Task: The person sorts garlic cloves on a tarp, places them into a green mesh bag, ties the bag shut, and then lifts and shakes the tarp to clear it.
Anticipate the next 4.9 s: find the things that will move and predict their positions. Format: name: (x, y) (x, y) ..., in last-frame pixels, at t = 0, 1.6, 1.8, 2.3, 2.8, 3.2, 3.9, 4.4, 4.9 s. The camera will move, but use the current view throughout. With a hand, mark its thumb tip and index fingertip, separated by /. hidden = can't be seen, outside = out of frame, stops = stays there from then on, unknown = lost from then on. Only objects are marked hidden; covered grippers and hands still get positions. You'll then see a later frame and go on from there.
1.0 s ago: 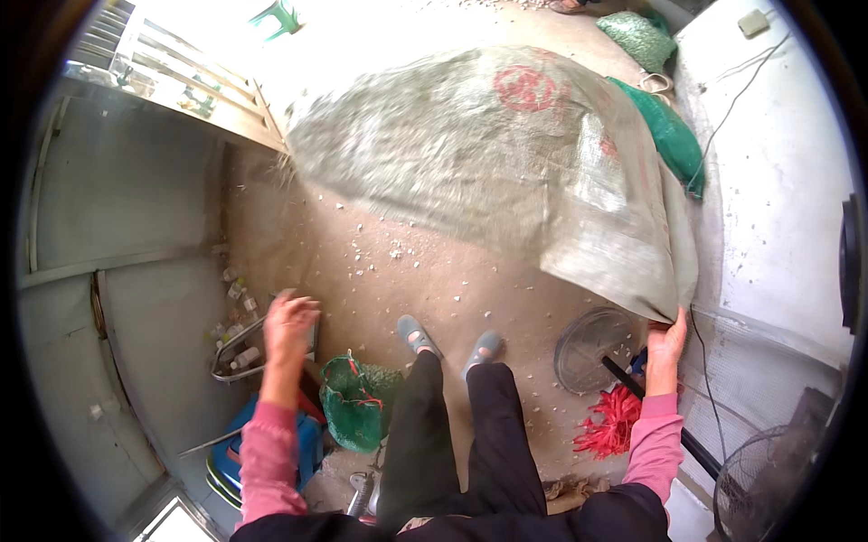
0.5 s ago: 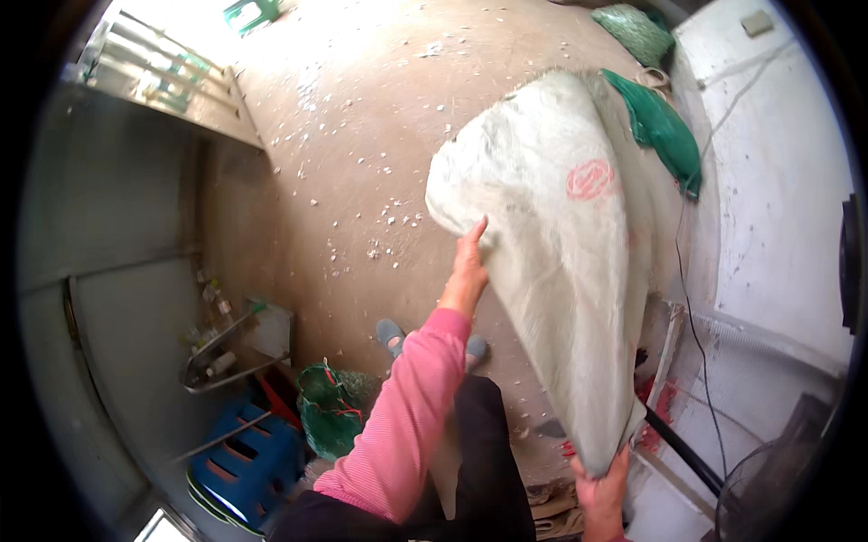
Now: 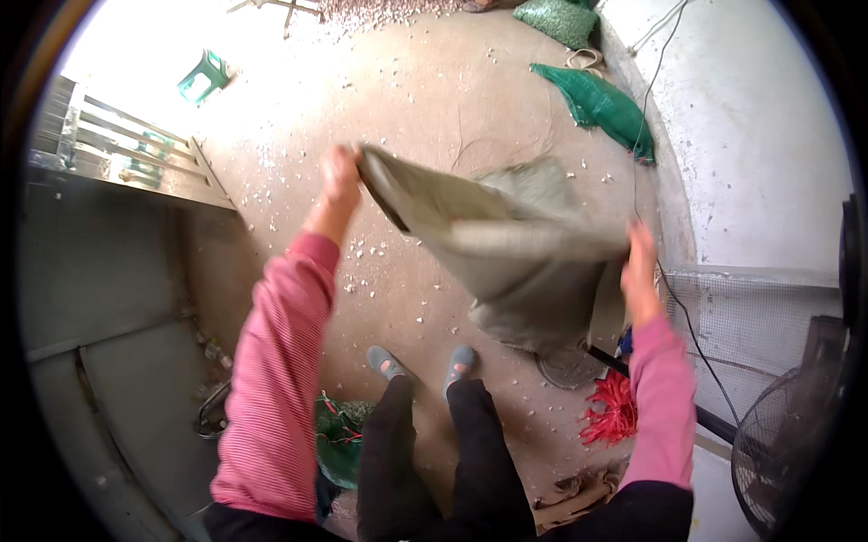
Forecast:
pale green woven tarp with red print: (522, 251) (355, 144) (346, 189) (346, 189) (346, 189) (346, 189) (406, 113) (403, 132) (403, 132)
left hand: (339, 146)/(341, 152) (255, 314)/(259, 323) (255, 282)/(232, 270) (238, 324)/(211, 303) (236, 462)/(224, 444) (682, 13)/(658, 26) (574, 2)/(558, 15) outside outside
right hand: (623, 222)/(624, 211) (550, 211)/(550, 204) (552, 260)/(553, 249) (552, 290)/(548, 281) (560, 152)/(559, 147) (525, 90)/(528, 82) (589, 95)/(596, 97) (586, 202)/(600, 197) (604, 197)/(607, 193)

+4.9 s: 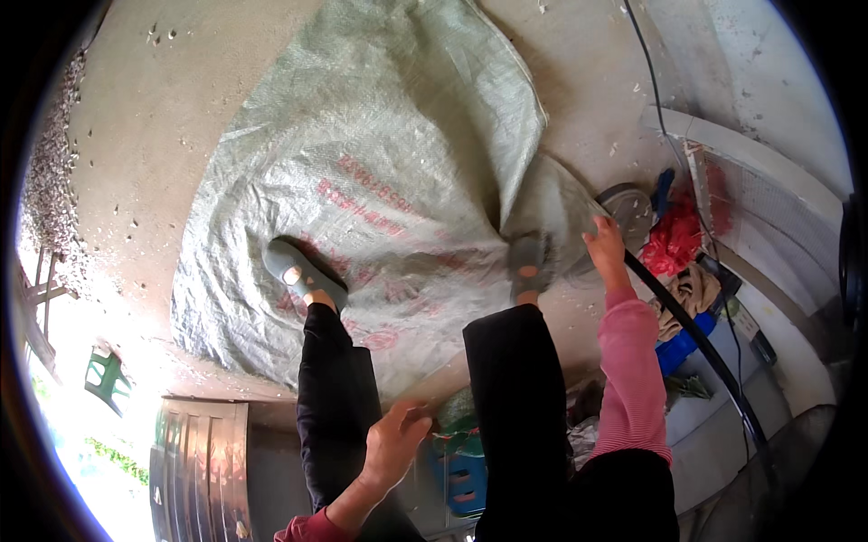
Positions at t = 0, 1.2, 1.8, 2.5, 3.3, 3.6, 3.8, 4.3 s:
pale green woven tarp with red print: (380, 203) (380, 203) (380, 203) (380, 203) (382, 254) (357, 245) (332, 235) (329, 255)
left hand: (428, 424)/(423, 404) (399, 399)/(393, 374) (375, 524)/(372, 523) (183, 299)/(187, 295) (208, 273)/(208, 274) (182, 290)/(178, 287) (176, 296)/(161, 284) (120, 379)/(122, 371)
right hand: (587, 234)/(593, 217) (583, 309)/(580, 293) (329, 197)/(334, 174) (158, 40)/(172, 21) (339, 53)/(349, 55) (280, 36)/(291, 36) (225, 42)/(235, 37) (165, 248)/(169, 243)

